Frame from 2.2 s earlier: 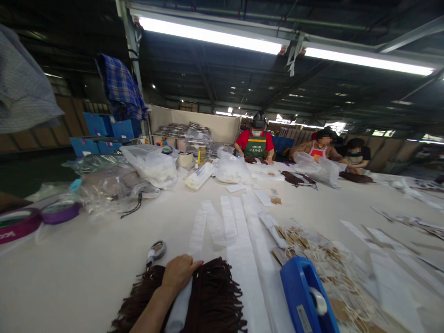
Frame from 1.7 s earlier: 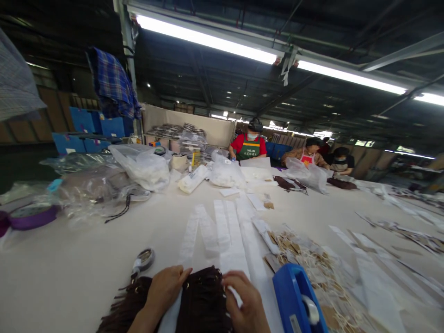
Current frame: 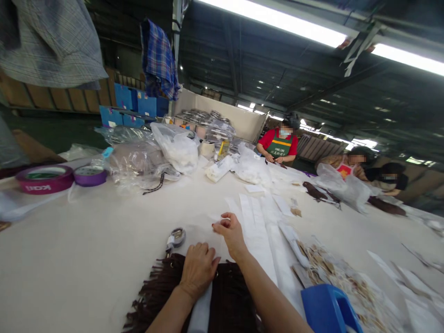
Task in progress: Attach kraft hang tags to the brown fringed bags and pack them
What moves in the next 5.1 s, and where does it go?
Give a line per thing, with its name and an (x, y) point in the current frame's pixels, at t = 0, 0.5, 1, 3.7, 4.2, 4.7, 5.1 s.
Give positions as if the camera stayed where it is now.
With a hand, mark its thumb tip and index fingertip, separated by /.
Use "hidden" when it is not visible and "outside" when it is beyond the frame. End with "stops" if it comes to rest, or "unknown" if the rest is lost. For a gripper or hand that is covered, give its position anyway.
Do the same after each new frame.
brown fringed bag: (198, 296) (190, 323) outside hidden outside outside outside
white tissue paper strip: (203, 231) (215, 281) outside hidden outside outside outside
left hand: (217, 255)/(213, 258) (212, 316)/(219, 293) outside/(206, 305) unknown
right hand: (214, 225)/(222, 216) (211, 308)/(214, 269) outside outside unknown

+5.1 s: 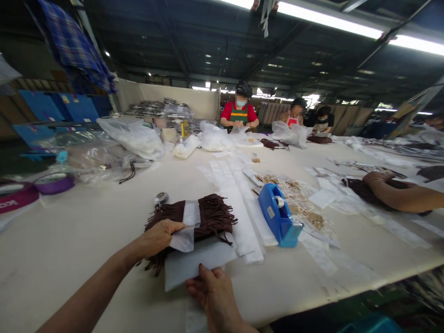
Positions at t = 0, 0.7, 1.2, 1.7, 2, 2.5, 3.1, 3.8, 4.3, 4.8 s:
white rectangular foam sheet: (199, 262) (217, 250) (220, 247) (220, 247) hidden hidden hidden hidden hidden hidden
left hand: (190, 244)/(198, 240) (174, 259)/(198, 244) (175, 264)/(197, 247) (174, 265)/(197, 246) (174, 264)/(197, 246) (174, 265)/(197, 246) (176, 265)/(197, 246) (179, 264)/(197, 248) (170, 251)/(183, 233) (186, 231)/(196, 227)
right hand: (202, 263)/(202, 272) (192, 261)/(190, 262) (226, 250)/(221, 231) (245, 239)/(237, 235) (233, 249)/(225, 235) (240, 247)/(234, 247) (211, 249)/(203, 244) (209, 265)/(190, 249) (197, 256)/(188, 256) (201, 250)/(191, 247)

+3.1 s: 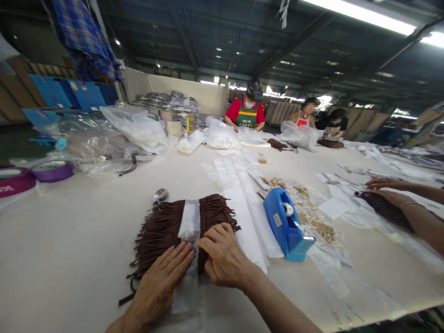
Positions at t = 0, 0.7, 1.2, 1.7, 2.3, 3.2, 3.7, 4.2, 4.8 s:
white tissue paper strip: (190, 229) (189, 231) (187, 238) (190, 235) (189, 235) (190, 238) (191, 238) (191, 233) (190, 233)
left hand: (169, 273)/(194, 254) (173, 273)/(194, 255) (164, 258)/(179, 238) (183, 235)/(194, 231) (175, 246)/(185, 233) (183, 266)/(194, 256) (183, 266)/(195, 256) (187, 275)/(197, 266) (191, 278)/(198, 266)
right hand: (210, 259)/(201, 253) (206, 278)/(186, 259) (193, 266)/(183, 265) (198, 261)/(186, 257) (192, 270)/(185, 269) (197, 278)/(187, 282) (196, 286)/(188, 291) (192, 307)/(191, 300) (197, 275)/(192, 278)

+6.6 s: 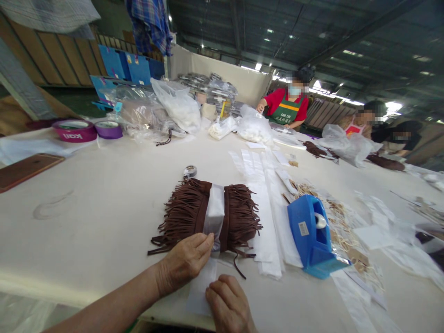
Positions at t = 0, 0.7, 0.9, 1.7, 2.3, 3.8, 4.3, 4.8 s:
piece of clear tape: hidden hidden hidden hidden hidden (334, 266) (338, 268) (293, 258)
left hand: (210, 253)/(215, 245) (208, 254)/(214, 254) (202, 255)/(214, 247) (208, 238)/(216, 227) (211, 236)/(221, 224) unknown
right hand: (216, 299)/(201, 298) (215, 289)/(204, 288) (223, 249)/(211, 252) (221, 221)/(220, 228) (224, 216)/(223, 220) (339, 277)/(331, 280) (334, 273)/(332, 279) (293, 266)/(291, 274)

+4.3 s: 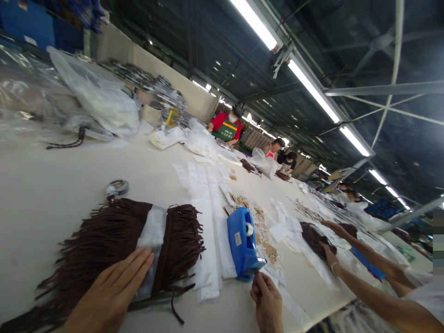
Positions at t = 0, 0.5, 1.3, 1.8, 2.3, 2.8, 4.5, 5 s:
brown fringed bag: (135, 252) (134, 254) (134, 254) (134, 252) (135, 251) (136, 247) (146, 238) (148, 235)
white tissue paper strip: (151, 242) (149, 243) (148, 241) (148, 244) (148, 242) (147, 233) (144, 237) (148, 235)
piece of clear tape: (259, 266) (227, 273) (150, 242) (150, 243) (153, 239) hidden hidden hidden
left hand: (120, 287)/(151, 260) (123, 284)/(153, 260) (129, 282)/(154, 257) (129, 280)/(153, 258) (127, 278)/(153, 256) (133, 285)/(151, 261) (154, 206)/(148, 206) (160, 207)/(165, 201)
right hand: (256, 273)/(255, 278) (227, 282)/(225, 291) (151, 239)/(155, 242) (151, 244)/(154, 238) (152, 238)/(164, 225) (151, 254)/(135, 250) unknown

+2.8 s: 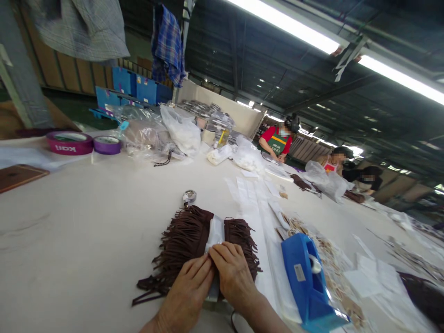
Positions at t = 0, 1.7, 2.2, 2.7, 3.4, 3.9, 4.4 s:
brown fringed bag: (208, 252) (207, 243) (211, 242) (209, 246) (206, 265) (189, 265) (171, 254)
white tissue paper strip: (216, 240) (205, 242) (211, 242) (208, 257) (199, 276) (184, 274) (167, 268)
left hand: (210, 286)/(219, 268) (213, 215)/(208, 215) (221, 219)/(223, 213) (227, 234)/(223, 222) (213, 250)/(221, 246) (193, 245)/(205, 242) (183, 236)/(193, 232)

